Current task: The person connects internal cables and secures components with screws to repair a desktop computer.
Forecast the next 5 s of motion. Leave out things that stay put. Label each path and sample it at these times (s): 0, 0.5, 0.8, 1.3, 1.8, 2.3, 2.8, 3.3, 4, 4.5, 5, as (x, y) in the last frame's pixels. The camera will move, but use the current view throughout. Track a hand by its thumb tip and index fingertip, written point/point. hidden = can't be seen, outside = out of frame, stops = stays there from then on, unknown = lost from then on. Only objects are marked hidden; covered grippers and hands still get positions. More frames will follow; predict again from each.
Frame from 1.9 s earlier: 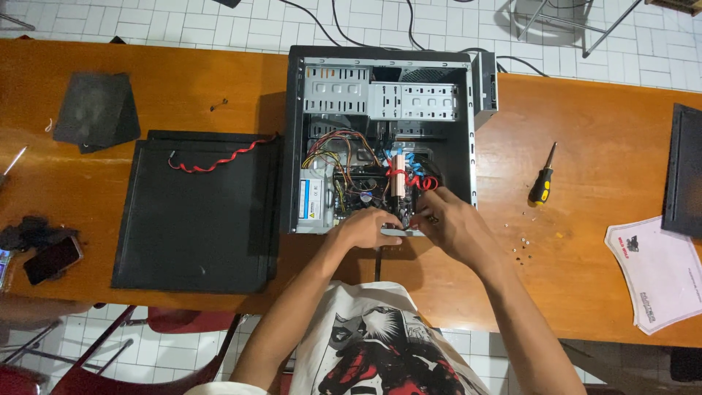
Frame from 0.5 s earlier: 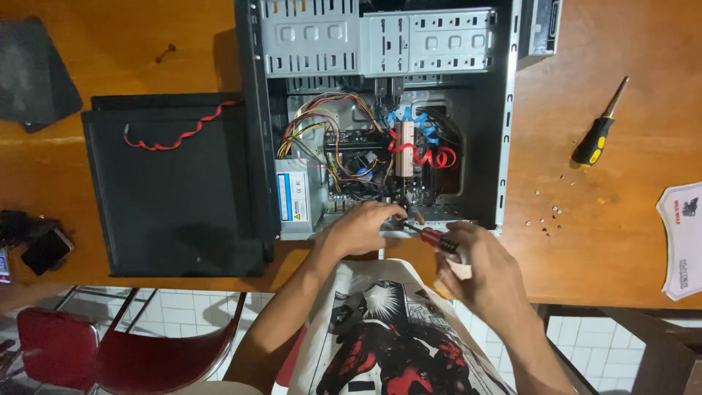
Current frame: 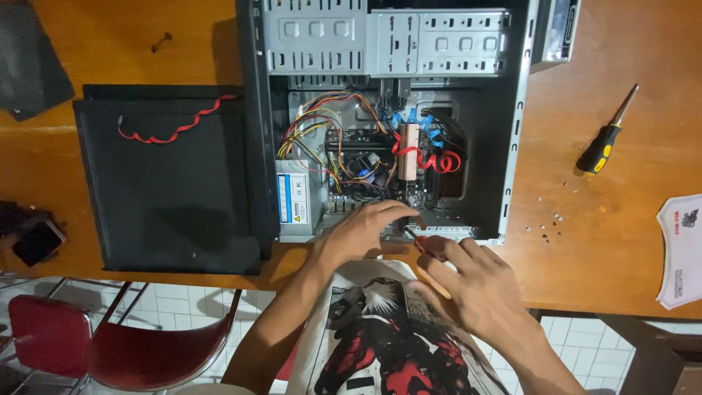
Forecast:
screwdriver with red-and-white stars-and-stripes handle: (426, 246) (419, 238) (421, 256) (403, 247) (404, 269) (417, 293) (418, 280) (414, 259) (426, 273) (435, 270) (443, 262)
left hand: (410, 253)/(418, 212) (413, 239)/(418, 224) (413, 237)/(415, 221) (404, 234)/(405, 226) (407, 237)/(402, 229) (409, 257)/(410, 231) (401, 227)/(404, 216) (408, 233)/(417, 218) (408, 238)/(415, 214) (410, 248)/(419, 215) (407, 250)/(417, 213)
right hand: (426, 284)/(423, 264) (425, 257)/(442, 221) (418, 276)/(422, 242) (399, 260)/(414, 239) (408, 273)/(412, 260) (416, 297)/(420, 279) (415, 288)/(423, 268) (417, 264)/(432, 254) (423, 284)/(434, 264) (439, 275)/(443, 260) (460, 273)/(461, 251)

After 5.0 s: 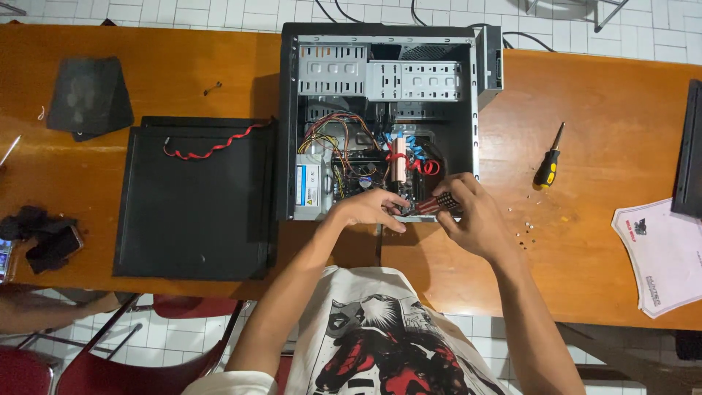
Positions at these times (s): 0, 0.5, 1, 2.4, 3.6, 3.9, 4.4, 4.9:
screwdriver with red-and-white stars-and-stripes handle: (429, 205) (480, 207) (489, 232) (470, 221) (420, 203) (415, 196) (416, 208) (415, 208)
left hand: (401, 232)/(409, 208) (402, 208)/(403, 215) (395, 223)/(398, 222) (397, 222)/(402, 218) (398, 222)/(403, 216) (398, 225)/(409, 223) stops
right hand: (443, 213)/(441, 192) (510, 211)/(511, 200) (522, 240)/(521, 229) (505, 217)/(505, 204) (418, 222)/(421, 195) (425, 227)/(418, 200) (420, 221)/(428, 211) (423, 228)/(426, 210)

